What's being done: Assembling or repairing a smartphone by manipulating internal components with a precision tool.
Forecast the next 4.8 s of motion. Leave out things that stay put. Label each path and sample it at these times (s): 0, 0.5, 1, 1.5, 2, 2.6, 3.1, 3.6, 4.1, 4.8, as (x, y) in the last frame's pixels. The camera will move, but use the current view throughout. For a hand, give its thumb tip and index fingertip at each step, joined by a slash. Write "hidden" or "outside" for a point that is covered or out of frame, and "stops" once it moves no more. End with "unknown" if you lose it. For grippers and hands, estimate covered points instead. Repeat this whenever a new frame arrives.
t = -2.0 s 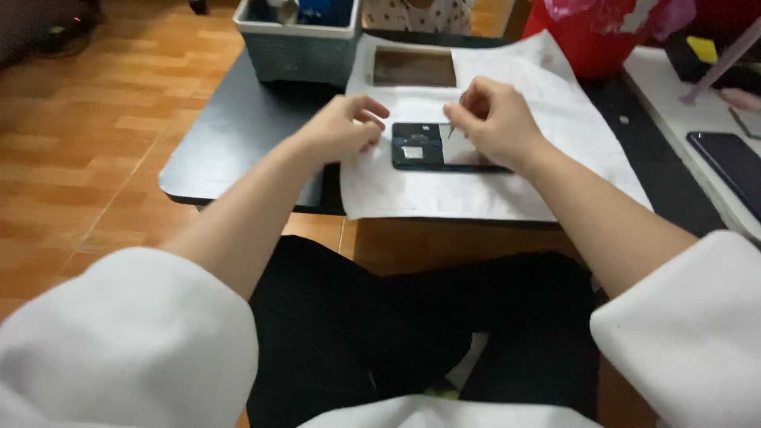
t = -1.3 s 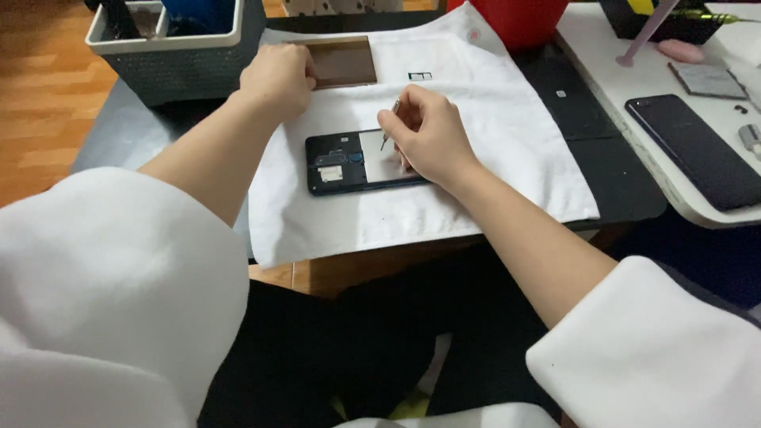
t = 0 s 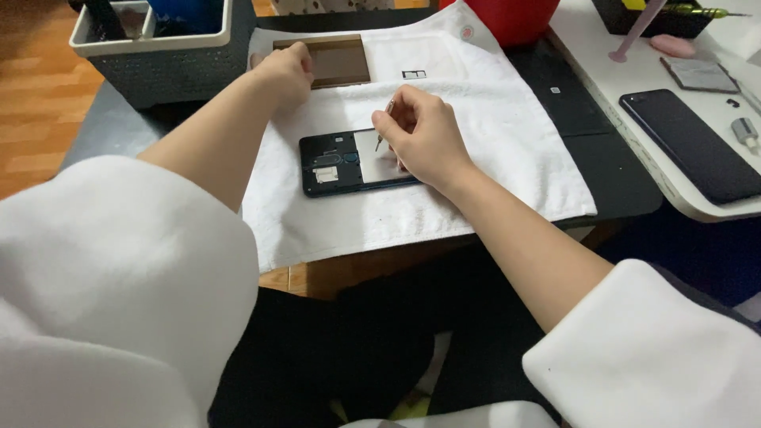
small silver precision screwdriver: (385, 122) (383, 121) (355, 108) (348, 126) (344, 129) (343, 124) (344, 130) (350, 134) (358, 132) (363, 132)
left hand: (306, 85)/(312, 69) (292, 73)/(290, 71) (330, 134)/(321, 124) (324, 147)/(318, 146) (317, 147)/(314, 136) (316, 147)/(315, 137) (319, 150)/(319, 137) (332, 148)/(323, 138) (339, 152)/(331, 152) (347, 156)/(336, 165)
right hand: (374, 114)/(393, 129) (373, 110)/(388, 127) (342, 93)/(357, 117) (336, 110)/(342, 130) (329, 111)/(332, 129) (326, 109)/(335, 126) (329, 116)/(334, 127) (334, 119)/(336, 138) (347, 116)/(346, 137) (348, 118)/(350, 132)

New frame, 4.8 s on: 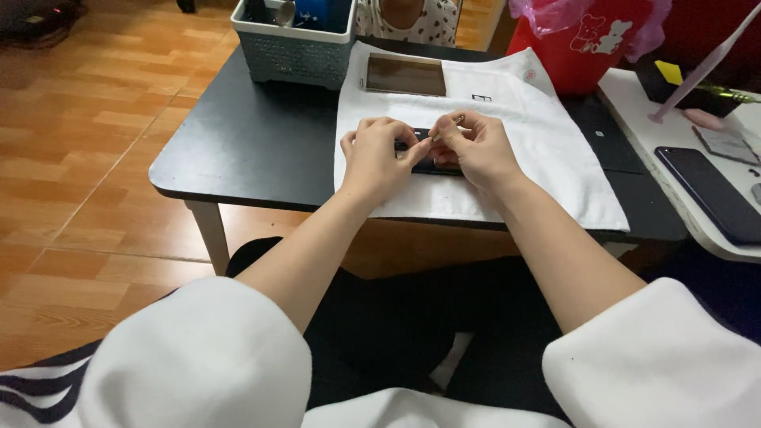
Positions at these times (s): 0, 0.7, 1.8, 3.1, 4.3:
small silver precision screwdriver: (445, 128) (443, 134) (446, 146) (442, 139) (535, 159)
left hand: (429, 144)/(416, 151) (417, 156)/(417, 154) (361, 141)/(374, 114) (368, 148)/(377, 114) (429, 158)/(389, 111)
right hand: (437, 114)/(433, 128) (436, 119)/(431, 132) (435, 139)/(432, 151) (429, 129)/(426, 142) (529, 145)/(522, 158)

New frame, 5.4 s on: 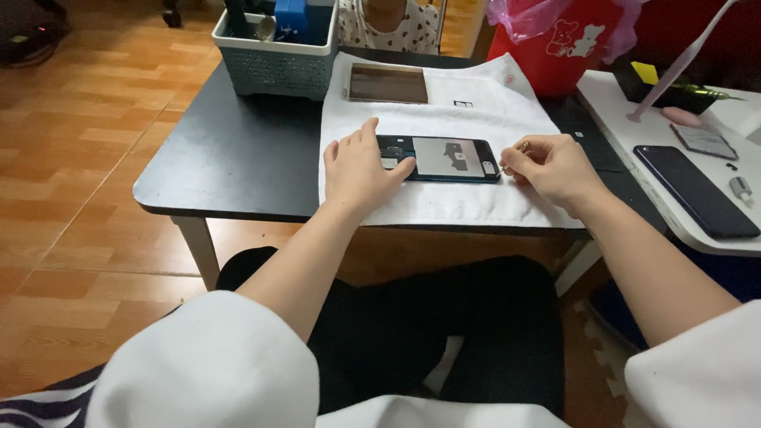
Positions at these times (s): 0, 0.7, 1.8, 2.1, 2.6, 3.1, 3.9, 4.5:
small silver precision screwdriver: (514, 158) (501, 147) (508, 149) (509, 149) (507, 152) (500, 156) (511, 154) (505, 152)
left hand: (410, 162)/(374, 123) (497, 175)/(496, 149) (494, 175)/(502, 140) (492, 176)/(502, 144) (498, 172)/(509, 139) (503, 178)/(506, 126) (494, 172)/(503, 122) (497, 173)/(498, 118)

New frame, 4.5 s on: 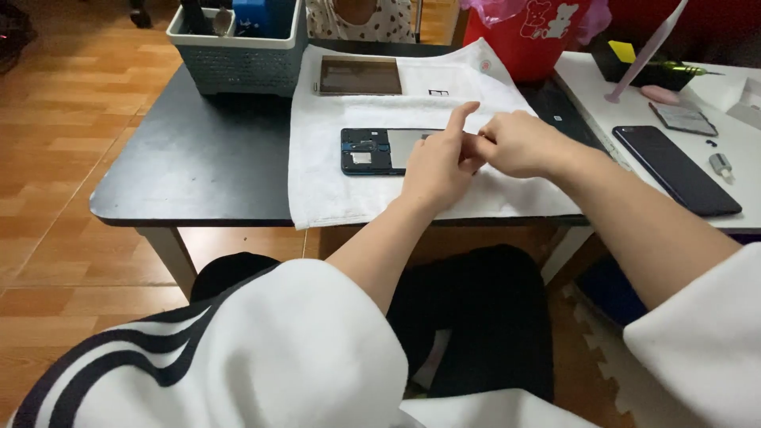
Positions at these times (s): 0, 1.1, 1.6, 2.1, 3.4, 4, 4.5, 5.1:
left hand: (473, 162)/(471, 105) (473, 171)/(473, 109) (477, 165)/(467, 107) (470, 158)/(474, 112) (447, 155)/(444, 123) (453, 157)/(444, 125) (454, 163)/(450, 139) (343, 81)/(346, 76)
right hand: (474, 144)/(486, 167) (478, 149)/(473, 151) (476, 150)/(481, 160) (487, 145)/(488, 157) (479, 153)/(484, 152) (478, 151)/(489, 153) (464, 152)/(482, 160) (475, 128)/(494, 154)

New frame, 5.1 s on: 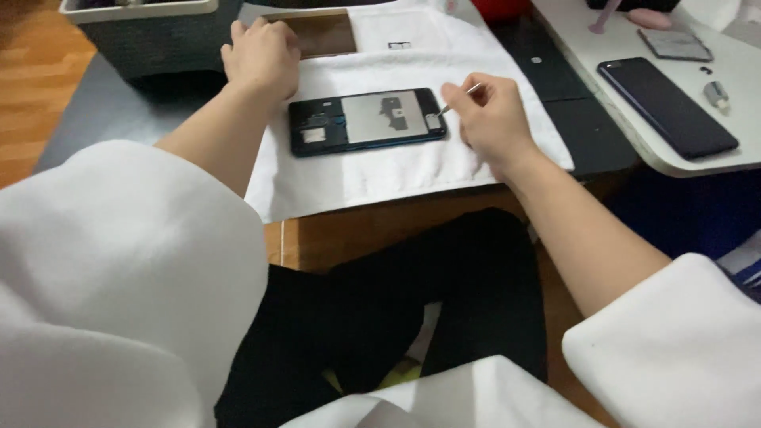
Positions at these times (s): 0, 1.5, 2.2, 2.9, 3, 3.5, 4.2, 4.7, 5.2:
small silver precision screwdriver: (459, 100) (424, 82) (406, 90) stops
left hand: (292, 45)/(295, 38) (380, 114)/(383, 108) (379, 118)/(381, 103) (379, 119)/(381, 104) (378, 120)/(382, 104) (378, 121)/(382, 106) (383, 129)/(379, 110) (381, 126)/(378, 109) (381, 127)/(384, 111)
right hand: (444, 85)/(467, 114) (412, 81)/(422, 83) (400, 79)/(396, 91) (398, 77)/(396, 90) (394, 80)/(394, 94) (397, 81)/(396, 96) (402, 75)/(402, 91) stops

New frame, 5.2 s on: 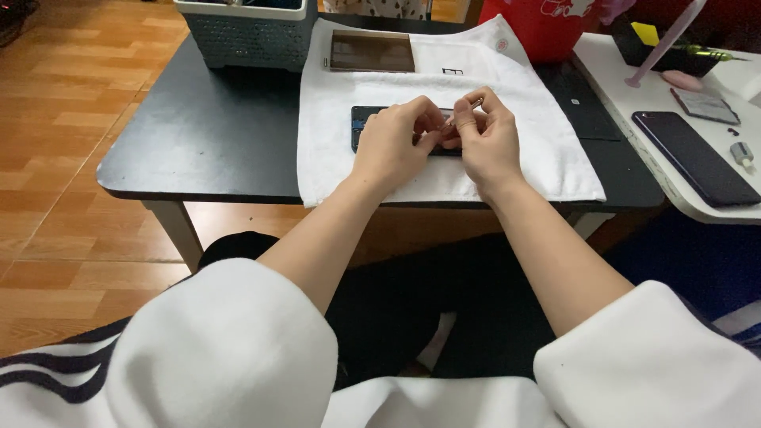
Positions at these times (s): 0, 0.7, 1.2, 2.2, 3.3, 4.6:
small silver precision screwdriver: (464, 113) (498, 93) (490, 98) (486, 97) (483, 97) (477, 99)
left hand: (435, 138)/(440, 124) (430, 134)/(424, 138) (433, 134)/(426, 133) (431, 139)/(426, 118) stops
right hand: (458, 98)/(457, 110) (492, 73)/(490, 87) (479, 83)/(480, 96) (476, 84)/(476, 96) (475, 88)/(480, 103) (471, 89)/(477, 100)

